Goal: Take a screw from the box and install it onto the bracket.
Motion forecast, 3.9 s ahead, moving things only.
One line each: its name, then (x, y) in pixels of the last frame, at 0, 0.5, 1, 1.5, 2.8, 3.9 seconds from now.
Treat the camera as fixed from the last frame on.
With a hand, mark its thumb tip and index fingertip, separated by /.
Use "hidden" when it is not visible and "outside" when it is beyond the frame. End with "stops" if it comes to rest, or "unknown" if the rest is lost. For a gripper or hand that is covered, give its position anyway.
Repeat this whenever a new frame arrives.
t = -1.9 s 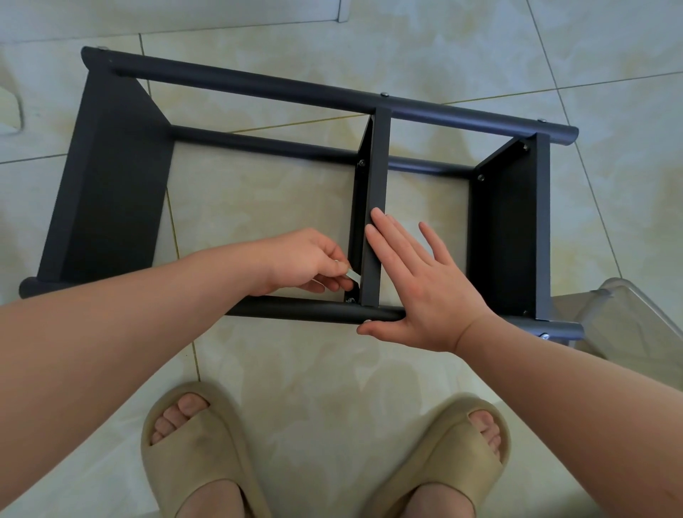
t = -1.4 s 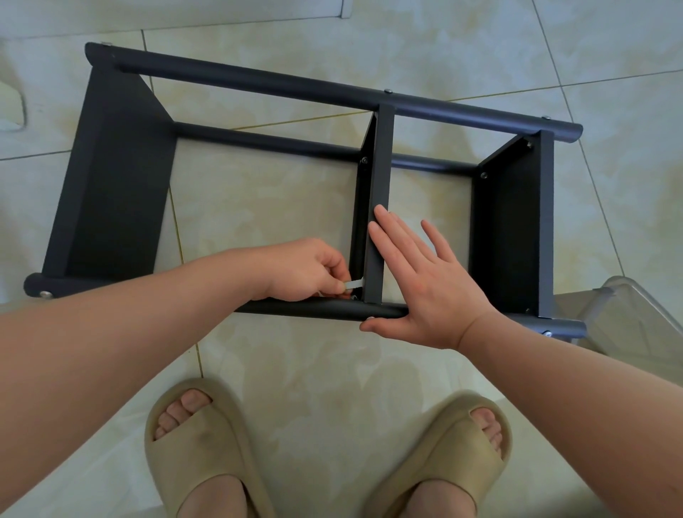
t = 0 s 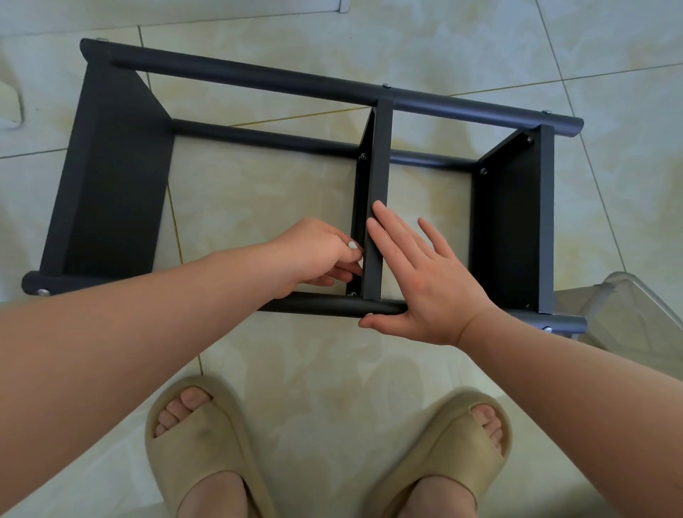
small silver wrench: (356, 254) (358, 260) (356, 263) (353, 272) (357, 264) (355, 263)
left hand: (363, 248)/(364, 251) (358, 248)/(360, 260) (355, 252)/(359, 264) (344, 263)/(348, 275) (362, 258)/(359, 265) (356, 263)/(360, 266)

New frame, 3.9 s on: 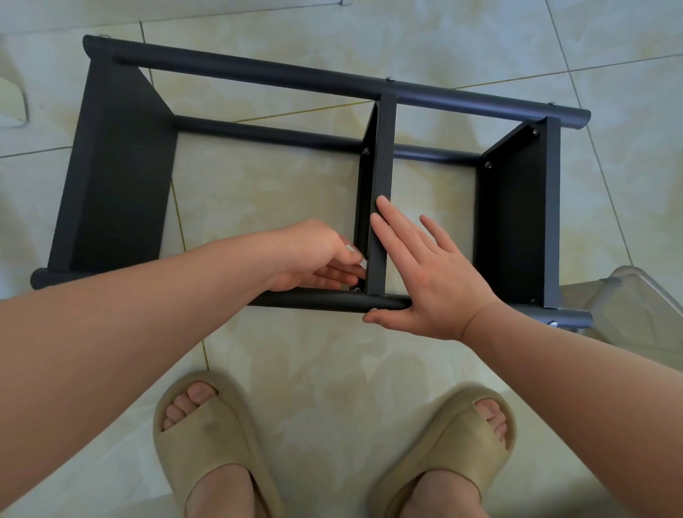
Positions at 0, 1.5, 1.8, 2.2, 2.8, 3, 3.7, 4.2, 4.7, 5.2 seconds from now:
black three-tier shelf: (377, 187) (376, 185) (375, 184) (376, 193) (372, 180) (368, 189) (373, 373) (414, 445) (413, 411) (416, 401)
small silver wrench: (359, 258) (357, 280) (329, 244) (368, 56) (364, 16) outside (349, 362) (370, 405) (379, 405) (388, 405)
left hand: (360, 259)/(364, 261) (350, 286)/(350, 289) (320, 246)/(324, 256) (341, 58)/(344, 65) (336, 20)/(334, 25) outside (305, 379)/(314, 375) (336, 418)/(337, 421) (353, 435)/(350, 423) (391, 397)/(386, 400)
right hand: (362, 311)/(379, 215) (362, 311)/(378, 215) (362, 317)/(372, 215) (410, 142)/(418, 72) (447, 76)/(428, 53) (453, 50)/(441, 24) (461, 439)/(450, 387) outside/(467, 371) outside/(429, 333) outside/(430, 332)

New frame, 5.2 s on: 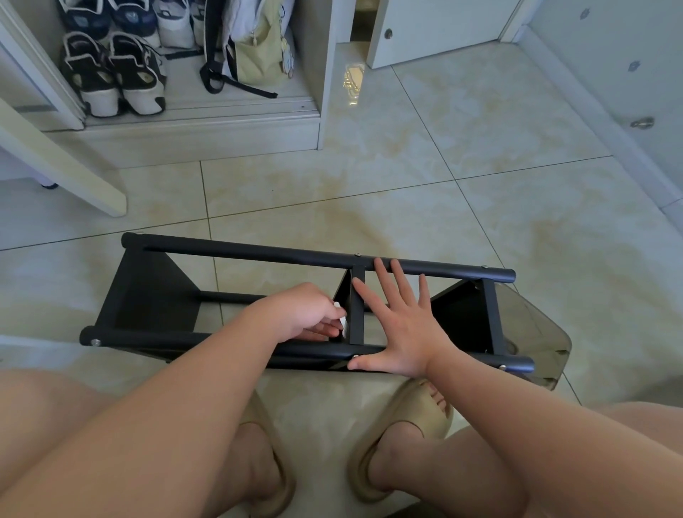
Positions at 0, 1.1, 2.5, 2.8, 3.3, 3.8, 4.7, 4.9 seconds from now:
left hand: (342, 312)/(341, 318) (339, 305)/(342, 313) (326, 329)/(329, 336) (322, 317)/(327, 322) (341, 300)/(337, 301) (340, 300)/(344, 304) (335, 312)/(339, 319) (334, 316)/(338, 325)

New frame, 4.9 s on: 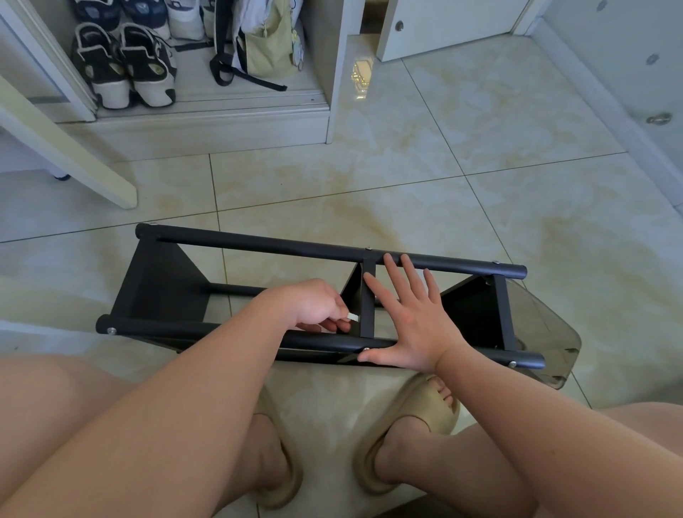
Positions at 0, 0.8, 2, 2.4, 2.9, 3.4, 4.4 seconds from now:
small silver wrench: (352, 316) (345, 320) (357, 303) (354, 308) (352, 314) (352, 319) (354, 313)
left hand: (344, 310)/(348, 318) (333, 319)/(331, 327) (354, 291)/(355, 299) (351, 295)/(352, 306) (345, 307)/(347, 314) (342, 319)/(346, 325) (352, 298)/(350, 301)

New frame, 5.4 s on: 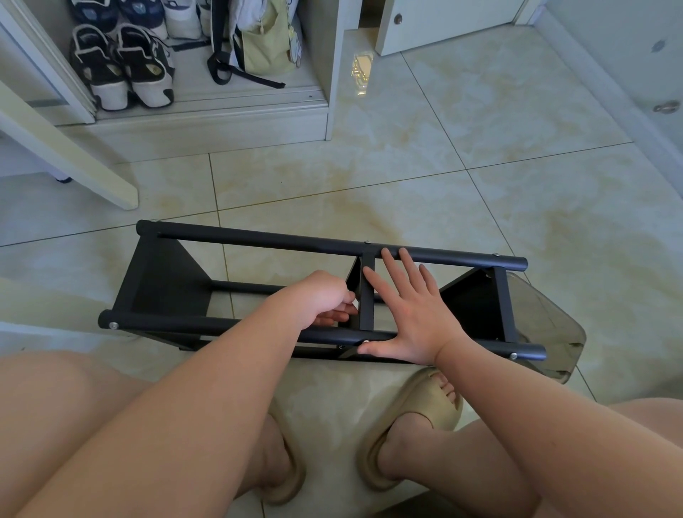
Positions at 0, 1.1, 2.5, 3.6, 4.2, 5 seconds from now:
small silver wrench: (355, 303) (351, 316) (355, 293) (355, 294) (355, 298) (351, 309)
left hand: (350, 293)/(352, 299) (342, 316)/(348, 317) (353, 281)/(353, 282) (351, 284)/(354, 286) (349, 288)/(352, 300) (341, 303)/(348, 310)

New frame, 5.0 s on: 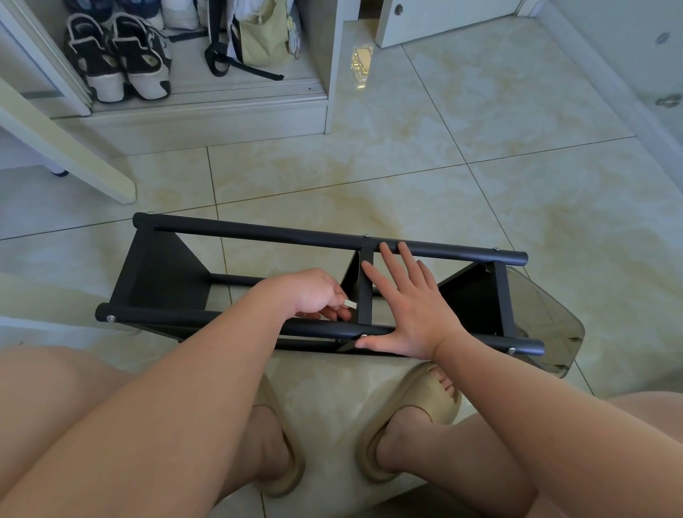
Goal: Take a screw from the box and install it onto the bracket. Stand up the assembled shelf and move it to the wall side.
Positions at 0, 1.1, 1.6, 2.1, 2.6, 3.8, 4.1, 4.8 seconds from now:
black three-tier shelf: (360, 286) (358, 273) (358, 273) (358, 273) (358, 273) (354, 243) (345, 194) (392, 128)
small silver wrench: (350, 303) (381, 255) (545, 292) (506, 328) stops
left hand: (340, 297)/(347, 304) (363, 260)/(370, 276) (543, 284)/(555, 290) (522, 314)/(512, 313) (559, 299)/(559, 303) (453, 277)/(430, 273) (457, 194)/(425, 196) (400, 12)/(362, 56)
right hand: (353, 339)/(365, 261) (405, 302)/(398, 245) (571, 317)/(563, 287) (542, 336)/(537, 327) (571, 315)/(568, 296) (515, 265)/(505, 258) (527, 174)/(532, 136) (573, 45)/outside

